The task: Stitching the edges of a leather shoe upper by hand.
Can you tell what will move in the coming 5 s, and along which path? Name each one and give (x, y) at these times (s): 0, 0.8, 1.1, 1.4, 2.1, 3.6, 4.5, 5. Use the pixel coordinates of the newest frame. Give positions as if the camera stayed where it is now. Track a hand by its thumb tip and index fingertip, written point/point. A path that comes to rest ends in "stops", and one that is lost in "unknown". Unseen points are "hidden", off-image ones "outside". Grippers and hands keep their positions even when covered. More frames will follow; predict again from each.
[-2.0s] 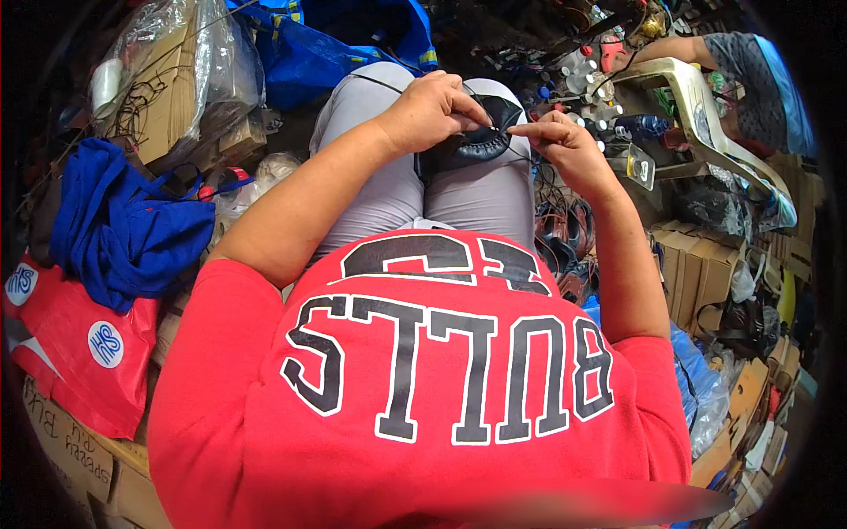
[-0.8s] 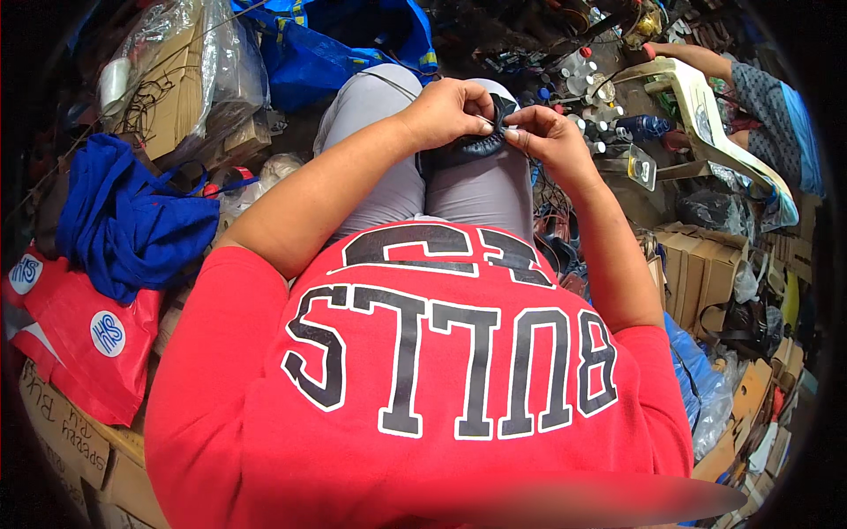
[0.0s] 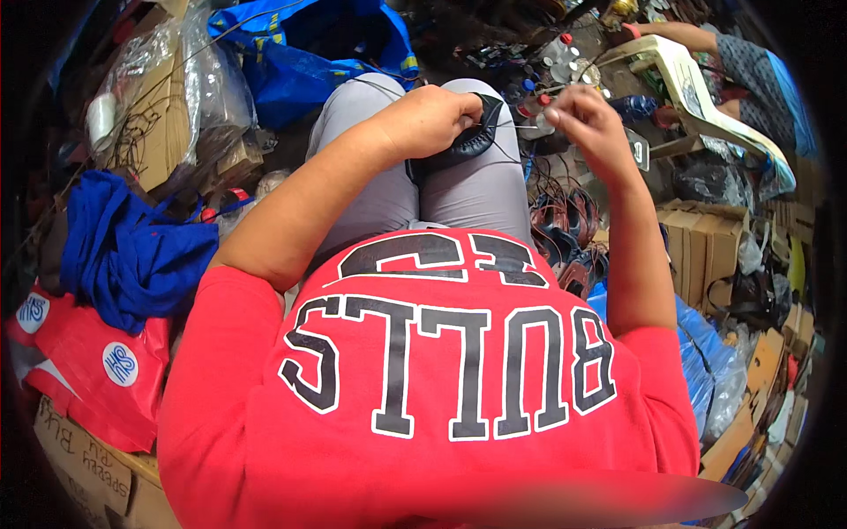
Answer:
black leather shoe upper: (472, 135) (451, 128) (451, 128) (451, 128) (451, 128) (455, 132) (453, 138) (449, 142)
black stitching thread with needles: (510, 149) (497, 124) (489, 113) (498, 144) (403, 118) (509, 135) (499, 137) (498, 140)
left hand: (468, 123)/(472, 119) (367, 116)/(373, 112) (387, 58)/(393, 56) (366, 145)/(363, 142) (369, 126)/(386, 91) (480, 122)/(477, 112) (469, 128)/(488, 121) (465, 132)/(488, 123)
right hand: (549, 122)/(550, 118) (561, 136)/(555, 134) (586, 55)/(566, 61) (544, 148)/(536, 138) (552, 171)/(547, 134) (508, 119)/(503, 111) (505, 142)/(496, 131) (511, 123)/(498, 126)

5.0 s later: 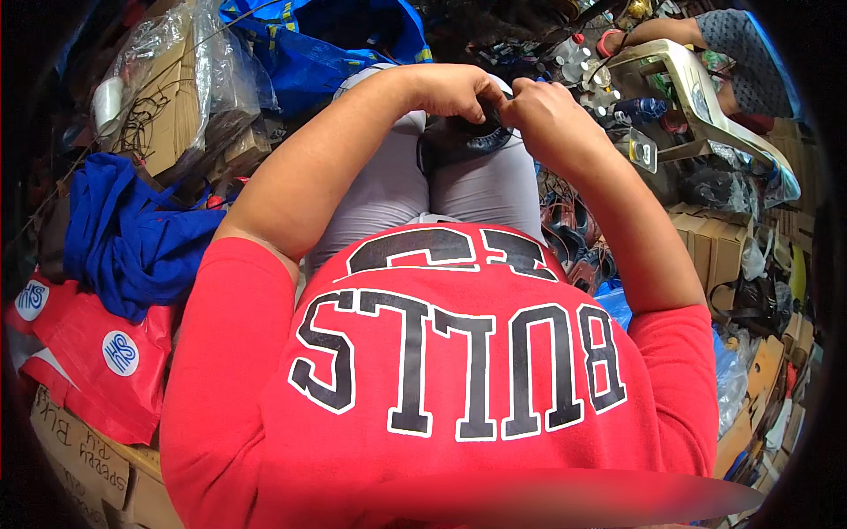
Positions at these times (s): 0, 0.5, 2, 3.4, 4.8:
black stitching thread with needles: (513, 135) (499, 109) (405, 118) (525, 140) (521, 137)
left hand: (481, 125)/(503, 117) (491, 108)/(494, 97) (411, 66)/(410, 59) (514, 125)/(500, 106) (504, 114)/(511, 109)
right hand: (527, 119)/(514, 121) (508, 122)/(508, 118) (577, 136)/(581, 112) (544, 166)/(556, 177) (533, 132)/(524, 123)

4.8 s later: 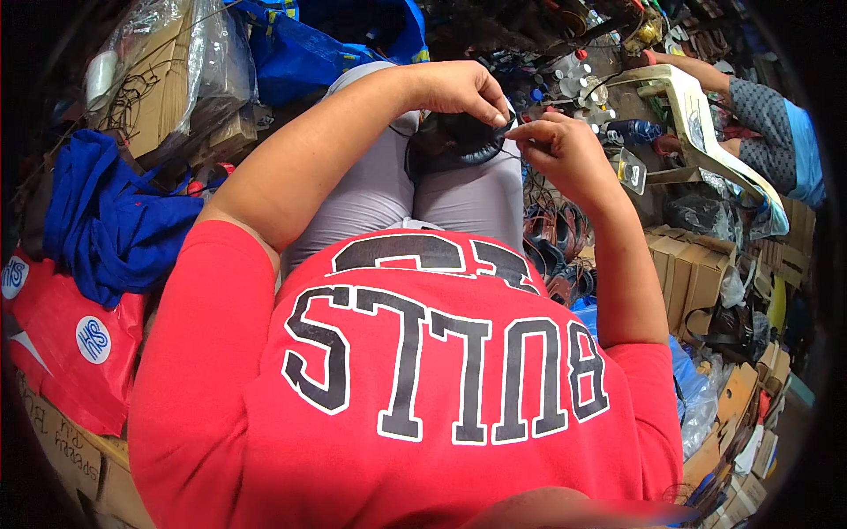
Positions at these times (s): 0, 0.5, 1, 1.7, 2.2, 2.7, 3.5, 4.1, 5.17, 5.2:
left hand: (496, 125)/(504, 120) (481, 127)/(500, 125) (495, 126)/(505, 124) (490, 133)/(506, 126) (491, 132)/(506, 124) (428, 113)/(460, 105) (453, 133)/(466, 125) (437, 138)/(447, 131) (456, 129)/(473, 125) (456, 129)/(473, 125)
right hand: (524, 147)/(516, 137) (521, 145)/(517, 138) (514, 143)/(511, 134) (522, 147)/(507, 137) (513, 148)/(502, 136) (512, 164)/(503, 144) (527, 154)/(508, 137) (525, 158)/(507, 140) (530, 147)/(508, 136) (530, 147)/(509, 136)

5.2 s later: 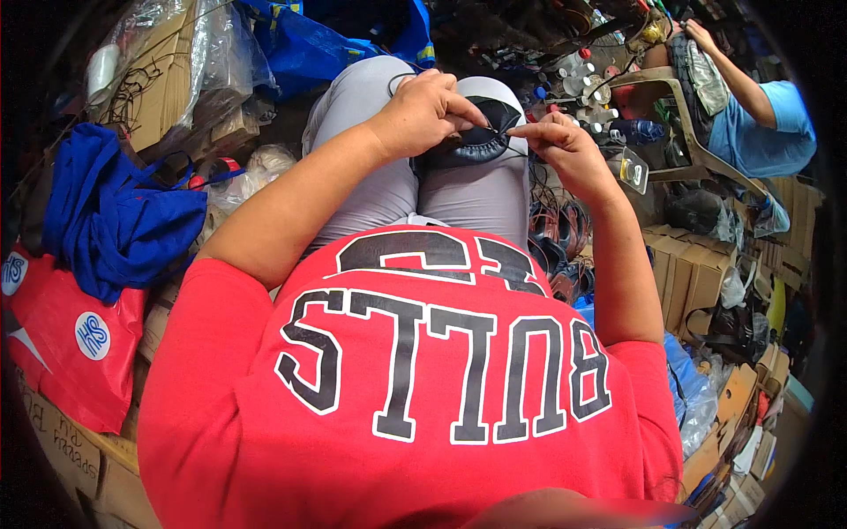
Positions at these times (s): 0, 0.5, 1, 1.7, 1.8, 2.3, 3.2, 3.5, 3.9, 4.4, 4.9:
black stitching thread with needles: (511, 148) (512, 147) (515, 148) (514, 136) (520, 144) (516, 149) (511, 145) (377, 78) (397, 90) (398, 97) (521, 136)
left hand: (461, 125)/(479, 121) (464, 123)/(485, 120) (485, 130)/(488, 122) (468, 125)/(470, 121) (477, 123)/(481, 119) (478, 125)/(476, 120) (460, 156)/(452, 153) (112, 69)/(108, 64) (343, 90)/(364, 62) (322, 85)/(309, 99) (473, 111)/(490, 84)
right hand: (535, 145)/(514, 133) (524, 148)/(511, 130) (509, 139)/(504, 126) (516, 149)/(517, 147) (546, 158)/(548, 161) (535, 131)/(534, 125) (526, 135)/(519, 138) (668, 227)/(667, 219) (579, 197)/(586, 165) (581, 157)/(587, 173) (547, 136)/(542, 122)

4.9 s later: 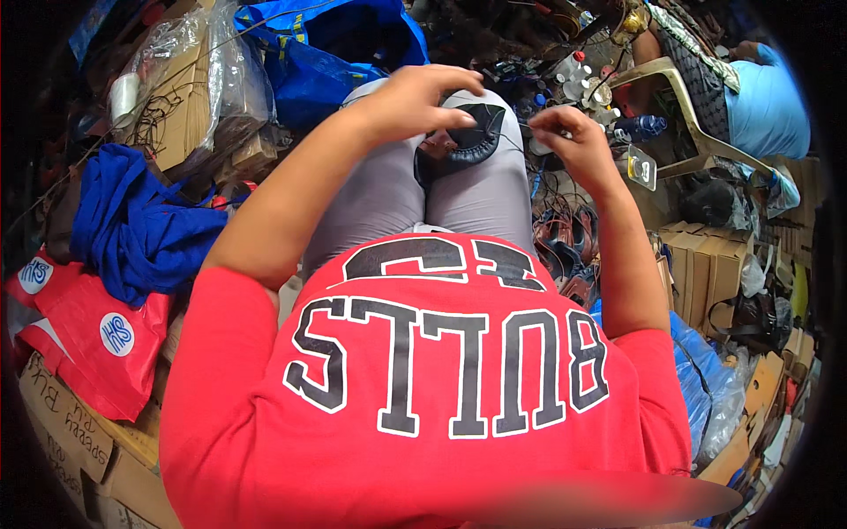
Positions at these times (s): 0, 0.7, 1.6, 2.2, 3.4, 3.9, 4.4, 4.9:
black leather shoe upper: (468, 138) (465, 140) (459, 153) (460, 142) (459, 136) (459, 136) (477, 134) (481, 137)
black stitching thread with needles: (516, 139) (508, 139) (506, 152) (498, 144) (508, 144) (399, 95) (376, 107) (376, 107)
left hand: (466, 119)/(479, 92) (491, 134)/(493, 130) (478, 144)/(497, 140) (480, 128)/(492, 117) (430, 44)/(412, 77) (369, 82)/(369, 76) (475, 168)/(469, 141) (482, 143)/(473, 128)
right hand: (541, 137)/(534, 123) (514, 144)/(509, 136) (527, 142)/(508, 140) (493, 141)/(498, 137) (575, 119)/(574, 152) (564, 148)/(557, 144) (485, 124)/(497, 128) (498, 116)/(499, 134)

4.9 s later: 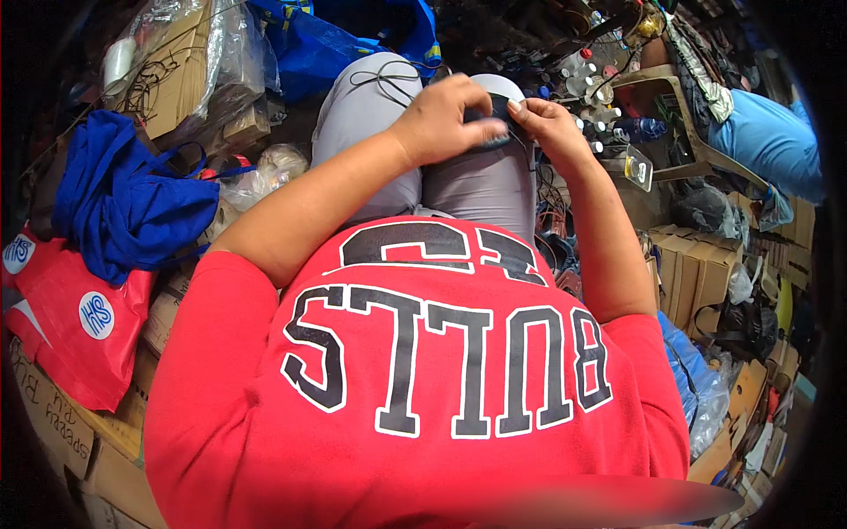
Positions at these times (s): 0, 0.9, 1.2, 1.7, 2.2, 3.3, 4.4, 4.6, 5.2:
black leather shoe upper: (491, 122) (479, 134) (482, 141) (486, 123) (470, 118) (470, 118) (332, 53) (332, 51) (312, 62)
black stitching thread with needles: (389, 81) (406, 81) (405, 80) (518, 132) (519, 111) (386, 129) (438, 70) (433, 67) (367, 65)
left hand: (492, 128)/(483, 111) (515, 111)/(506, 107) (514, 124)/(506, 116) (477, 125)/(483, 109) (447, 40)/(448, 53) (382, 105)/(389, 54) (329, 102)/(335, 69) (353, 99)/(341, 70) (338, 101)/(330, 81)
right hand: (509, 102)/(508, 120) (508, 127)/(512, 141) (521, 156)/(532, 164) (539, 133)/(532, 125) (541, 120)/(548, 81) (564, 190)/(554, 186) (510, 14)/(527, 7) (512, 16)/(531, 3) (434, 82)/(411, 55)

